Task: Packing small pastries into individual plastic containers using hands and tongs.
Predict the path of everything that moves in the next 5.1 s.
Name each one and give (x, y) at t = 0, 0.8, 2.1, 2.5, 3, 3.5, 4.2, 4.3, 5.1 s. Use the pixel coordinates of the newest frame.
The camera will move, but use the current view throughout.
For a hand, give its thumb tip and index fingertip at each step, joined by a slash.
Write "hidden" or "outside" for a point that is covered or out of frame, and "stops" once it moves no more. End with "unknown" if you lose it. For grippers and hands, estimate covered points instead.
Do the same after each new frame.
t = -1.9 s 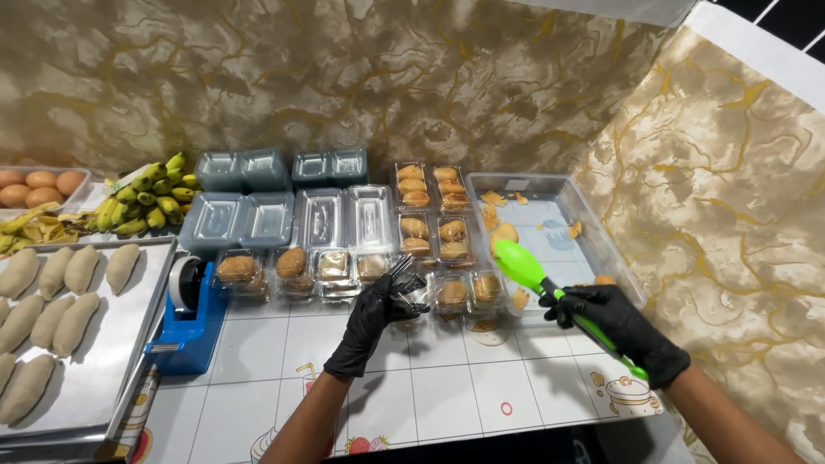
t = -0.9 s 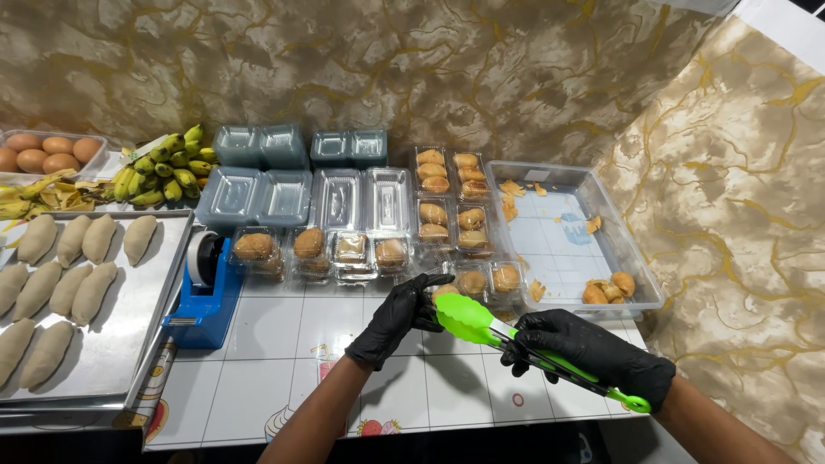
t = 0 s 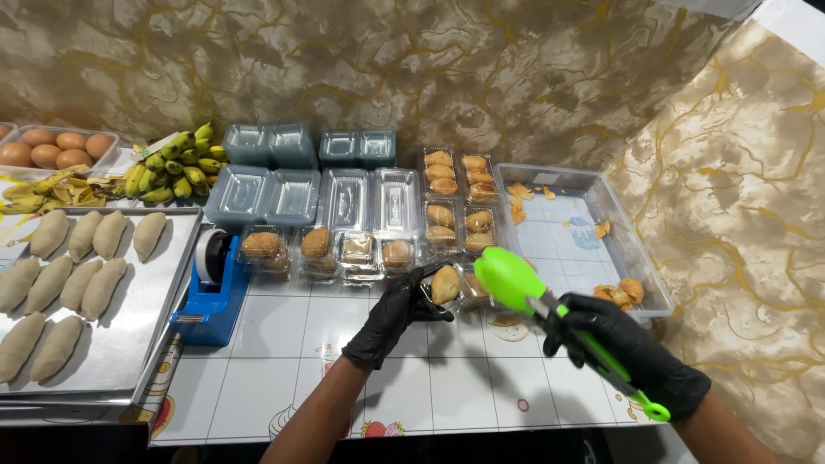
green tongs: (557, 318) (559, 267) stops
small clear plastic container: (442, 286) (427, 286) (422, 276) (429, 276) (436, 272) (437, 269) (447, 268) (448, 268) (436, 278)
small golden pastry: (445, 285) (426, 288) (422, 276) (430, 274) (436, 269) (437, 268) (447, 266) (448, 265) (436, 275)
left hand: (424, 273)/(444, 264) (416, 282)/(422, 259) (408, 270)/(413, 259) (422, 270)/(422, 262) (428, 276)/(424, 256) (428, 276)/(420, 253) (398, 279)/(392, 251) (359, 305)/(360, 255) (197, 294)/(188, 284)
right hand: (561, 316)/(554, 326) (543, 263)/(556, 241) (443, 269)/(454, 255) (434, 283)/(441, 262) (441, 273)/(448, 255) (443, 274)/(450, 254) (454, 266)/(458, 256) (457, 265)/(460, 254) (443, 276)/(447, 265)

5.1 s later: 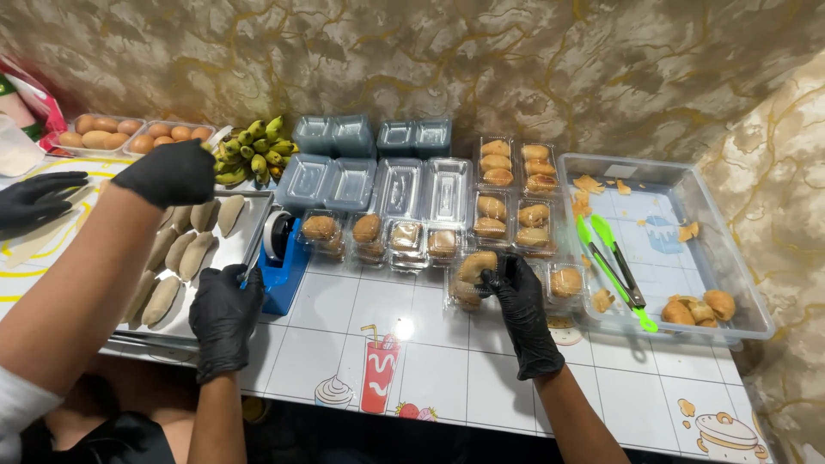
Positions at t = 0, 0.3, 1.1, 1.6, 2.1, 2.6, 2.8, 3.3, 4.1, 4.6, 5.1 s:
small clear plastic container: (477, 269) (472, 270) (471, 271) (469, 273) (469, 273) (490, 264) (498, 259) (478, 268) (485, 308) (460, 283) (471, 261)
small golden pastry: (477, 267) (472, 268) (471, 270) (469, 271) (470, 270) (488, 263) (498, 257) (478, 267) (486, 309) (460, 283) (471, 261)
left hand: (259, 266)/(253, 257) (256, 269)/(253, 269) (246, 268)/(246, 271) (249, 298)/(253, 312) (288, 316)/(296, 310) (416, 228)/(420, 216) (462, 234)/(458, 205) (478, 266)/(466, 221) (494, 297)/(499, 249) (471, 270)/(472, 218) (474, 261)/(465, 239)
right hand: (483, 269)/(490, 258) (480, 271)/(488, 257) (479, 274)/(487, 259) (477, 276)/(482, 264) (477, 276)/(481, 261) (499, 260)/(509, 247) (500, 262)/(517, 241) (475, 274)/(496, 250) (516, 255)/(516, 255) (536, 254)/(530, 259) (475, 269)/(502, 241)

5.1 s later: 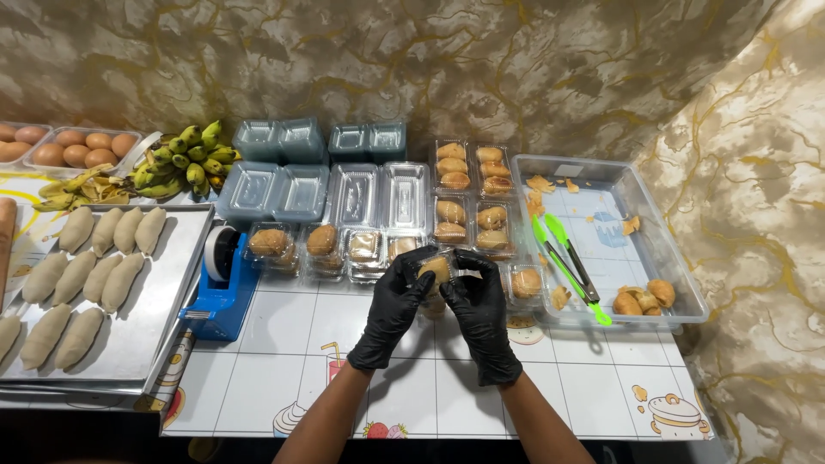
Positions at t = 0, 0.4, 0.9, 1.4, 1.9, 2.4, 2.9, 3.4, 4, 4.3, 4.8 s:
small clear plastic container: (434, 272) (415, 258) (414, 258) (414, 257) (422, 261) (426, 264) (435, 269) (437, 269) (439, 274) (439, 276) (429, 272)
small golden pastry: (434, 272) (415, 257) (414, 257) (414, 255) (422, 260) (424, 264) (436, 268) (437, 268) (439, 273) (439, 275) (429, 269)
left hand: (437, 271)/(427, 248) (420, 259)/(403, 235) (418, 259)/(398, 239) (414, 260)/(395, 237) (421, 266)/(402, 237) (425, 271)/(408, 242) (439, 277)/(423, 244) (439, 277)/(424, 247) (437, 274)/(426, 257) (434, 271)/(425, 259) (424, 271)/(415, 257)
right hand: (439, 280)/(464, 250) (468, 263)/(475, 253) (443, 278)/(438, 277) (439, 277)/(440, 279) (436, 277)/(441, 283) (441, 283)/(456, 271) (444, 285)/(464, 263) (447, 281)/(461, 261) (467, 271)/(464, 260) (461, 274)/(462, 256) (437, 292)/(454, 254)

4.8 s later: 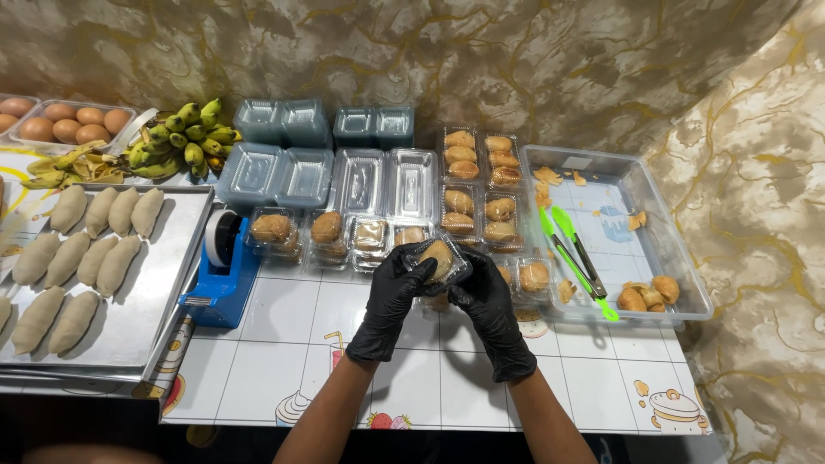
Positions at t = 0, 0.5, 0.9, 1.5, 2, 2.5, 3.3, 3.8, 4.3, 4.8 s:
small clear plastic container: (436, 263) (419, 253) (432, 263) (443, 268) (444, 271) (440, 272) (436, 280) stops
small golden pastry: (436, 260) (420, 252) (433, 262) (443, 266) (444, 271) (440, 271) (436, 280) stops
left hand: (431, 262)/(421, 247) (426, 260)/(406, 247) (443, 269)/(421, 253) (454, 279)/(431, 259) (450, 270)/(439, 258) (446, 267)/(439, 276) (433, 271)/(411, 246) (457, 311)/(462, 266) (449, 298)/(458, 275) (434, 307)/(428, 287)
right hand: (444, 284)/(462, 245) (466, 269)/(487, 245) (470, 265)/(489, 242) (470, 259)/(489, 240) (476, 265)/(491, 242) (476, 264)/(491, 241) (482, 268)/(490, 250) (492, 265)/(494, 250) (492, 268)/(493, 253) (444, 295)/(446, 274)

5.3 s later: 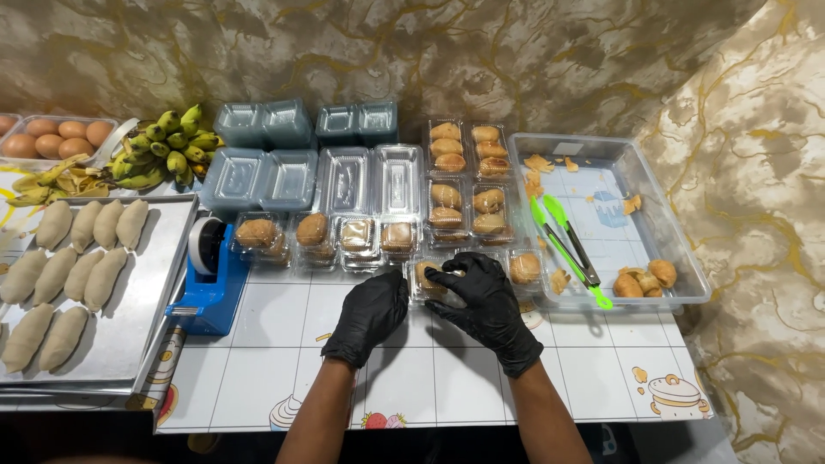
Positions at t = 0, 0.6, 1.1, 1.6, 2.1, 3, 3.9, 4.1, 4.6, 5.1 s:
left hand: (407, 290)/(399, 282) (411, 278)/(409, 279) (396, 290)/(386, 291) (388, 298)/(377, 307) (293, 179)/(296, 171) (265, 118)/(273, 117) (254, 130)/(268, 129) (274, 130)/(279, 108) (363, 139)/(367, 136) (345, 138)/(365, 135)
right hand: (431, 301)/(429, 274) (432, 303)/(431, 268) (445, 278)/(453, 248) (449, 274)/(457, 254) (447, 282)/(449, 259) stops

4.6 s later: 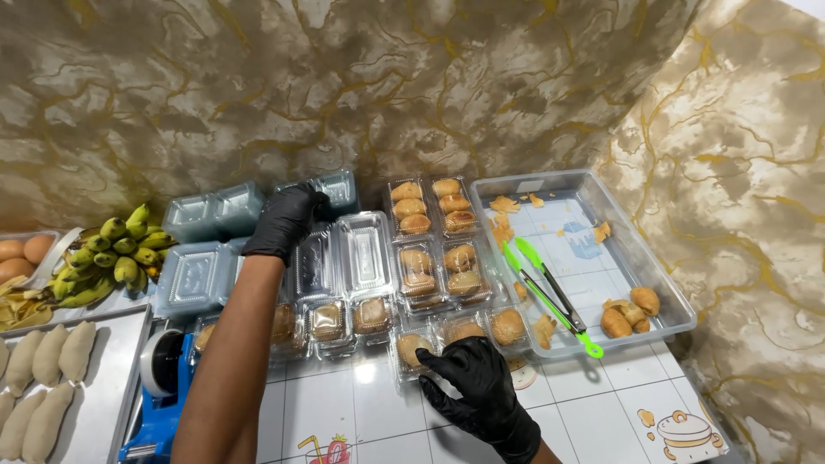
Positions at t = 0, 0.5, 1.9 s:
left hand: (321, 217)/(325, 212) (302, 219)/(323, 212) (331, 218)/(325, 220)

